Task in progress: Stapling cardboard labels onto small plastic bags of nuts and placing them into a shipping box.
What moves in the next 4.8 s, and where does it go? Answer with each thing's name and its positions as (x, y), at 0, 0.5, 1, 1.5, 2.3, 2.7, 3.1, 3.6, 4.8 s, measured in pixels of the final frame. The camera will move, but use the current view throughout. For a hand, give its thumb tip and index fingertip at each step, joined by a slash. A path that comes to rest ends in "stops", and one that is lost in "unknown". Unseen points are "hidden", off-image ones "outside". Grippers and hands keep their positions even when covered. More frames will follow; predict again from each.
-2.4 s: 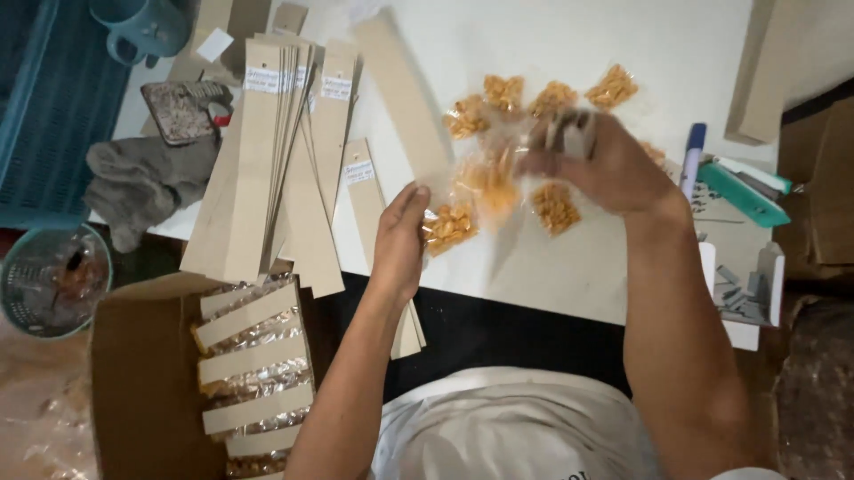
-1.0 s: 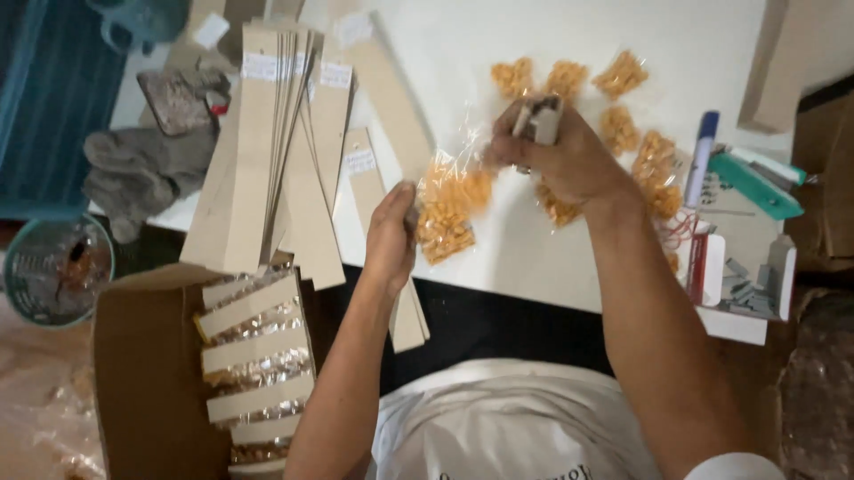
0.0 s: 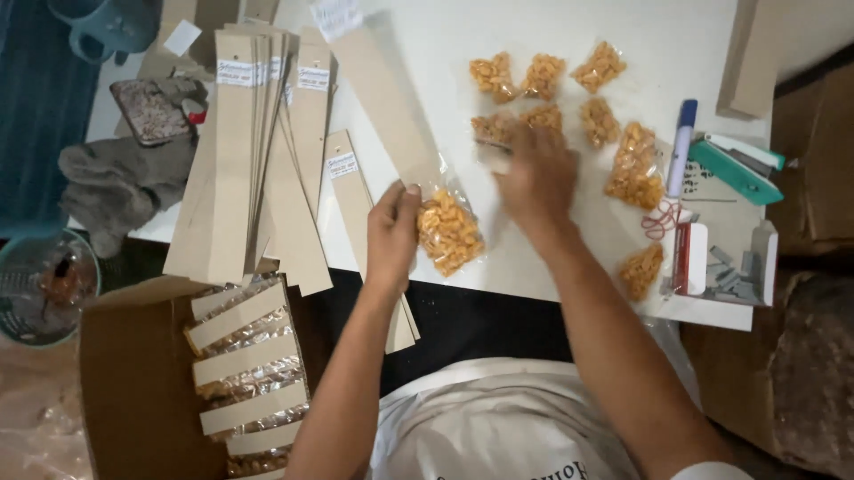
labelled cardboard strip: (398, 123) (419, 128) (410, 134) (417, 124) (411, 130) (429, 137) (408, 130) (415, 129) (427, 139)
beige stapler: (496, 157) (464, 140) (449, 132) (444, 138) (453, 244) (488, 95) (467, 72) (462, 114) (468, 113)
small bag of nuts: (456, 253) (458, 256) (455, 255) (458, 253) (461, 265) (458, 262) (466, 256) (466, 263) (482, 271)
small bag of nuts: (492, 129) (441, 202) (444, 216) (450, 217) hidden hidden hidden hidden hidden
small bag of nuts: (542, 120) (542, 120) (542, 120) (542, 120) (417, 189) (444, 192) (446, 180) hidden hidden
small bag of nuts: (492, 76) (492, 76) (492, 76) (492, 76) (492, 76) (492, 76) (466, 124) (434, 182) hidden
small bag of nuts: (542, 75) (542, 75) (542, 75) (542, 75) (542, 75) (542, 75) (542, 75) (542, 75) (436, 174)
left hand: (418, 187)/(422, 186) (425, 178)/(435, 175) (417, 186)/(431, 205) (430, 190)/(446, 192) (399, 156)/(437, 158) (427, 173)/(417, 212) (418, 164)/(409, 205) (387, 154)/(429, 151) (385, 147)/(424, 143)
right hand: (491, 155)/(508, 122) (441, 154)/(453, 147) (466, 73)/(438, 110) (450, 75)/(456, 138) (429, 207)/(438, 209) (469, 77)/(465, 91) (451, 72)/(470, 74) (434, 132)/(455, 133) (443, 132)/(457, 136)

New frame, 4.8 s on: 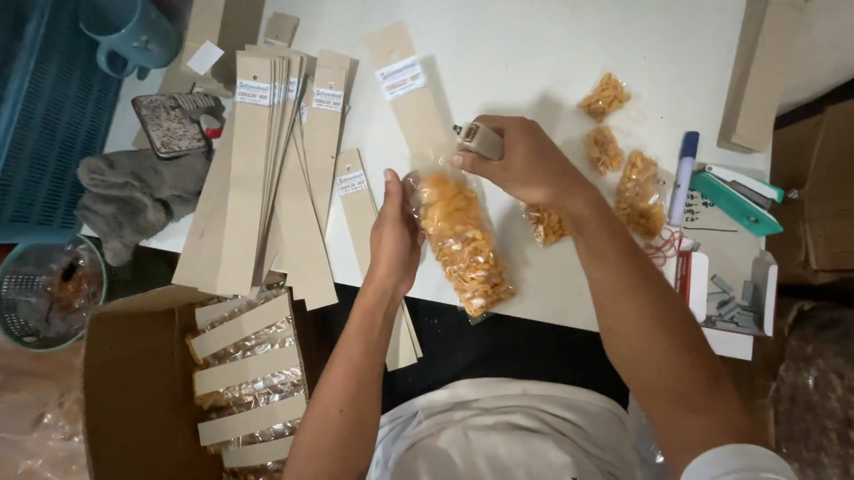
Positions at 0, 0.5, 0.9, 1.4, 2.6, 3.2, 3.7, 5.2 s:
labelled cardboard strip: (438, 163) (457, 196) (459, 189) (458, 189) (480, 186) (489, 205) (480, 199) (465, 236)
beige stapler: (479, 140) (468, 126) (598, 188) (519, 325) (492, 241) (545, 115) (594, 152) (624, 184)
small bag of nuts: (486, 293) (490, 302) (511, 310) (497, 310) (505, 313) (516, 315) (516, 318) hidden
small bag of nuts: (446, 197) (466, 216) (466, 202) (460, 199) hidden hidden hidden hidden
small bag of nuts: (546, 221) (546, 221) (546, 221) (546, 221) (475, 186) (504, 204) (498, 199) hidden
small bag of nuts: (603, 148) (603, 148) (603, 148) (603, 148) (603, 148) (603, 148) (603, 140) (475, 252)
left hand: (398, 169)/(434, 166) (447, 199)/(464, 190) (441, 178)/(438, 163) (438, 174)/(443, 164) (444, 163)/(465, 161) (489, 175)/(491, 200) (474, 163)/(480, 155) (445, 219)/(449, 252)
right hand: (453, 157)/(467, 161) (470, 73)/(440, 105) (553, 190)/(563, 188) (517, 319)/(515, 297) (490, 202)/(492, 202) (556, 74)/(517, 113) (591, 171)/(603, 148) (596, 177)/(624, 180)

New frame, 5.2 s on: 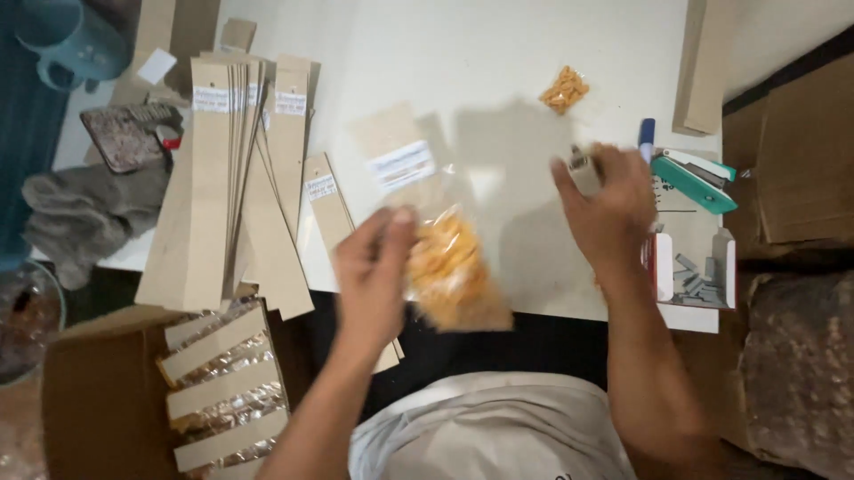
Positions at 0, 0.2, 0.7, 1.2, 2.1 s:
labelled cardboard strip: (434, 233) (343, 310) outside (250, 416) (250, 416)
beige stapler: (583, 171) (546, 191) (516, 186) (518, 194) (481, 199)
small bag of nuts: (440, 247) (351, 358) outside hidden hidden
left hand: (408, 216)/(415, 248) (284, 312)/(291, 341) outside (232, 446)/(234, 423) outside
right hand: (556, 166)/(583, 167) (545, 194)/(564, 181) (519, 198)/(511, 172) (488, 199)/(501, 170) (466, 203)/(484, 172)

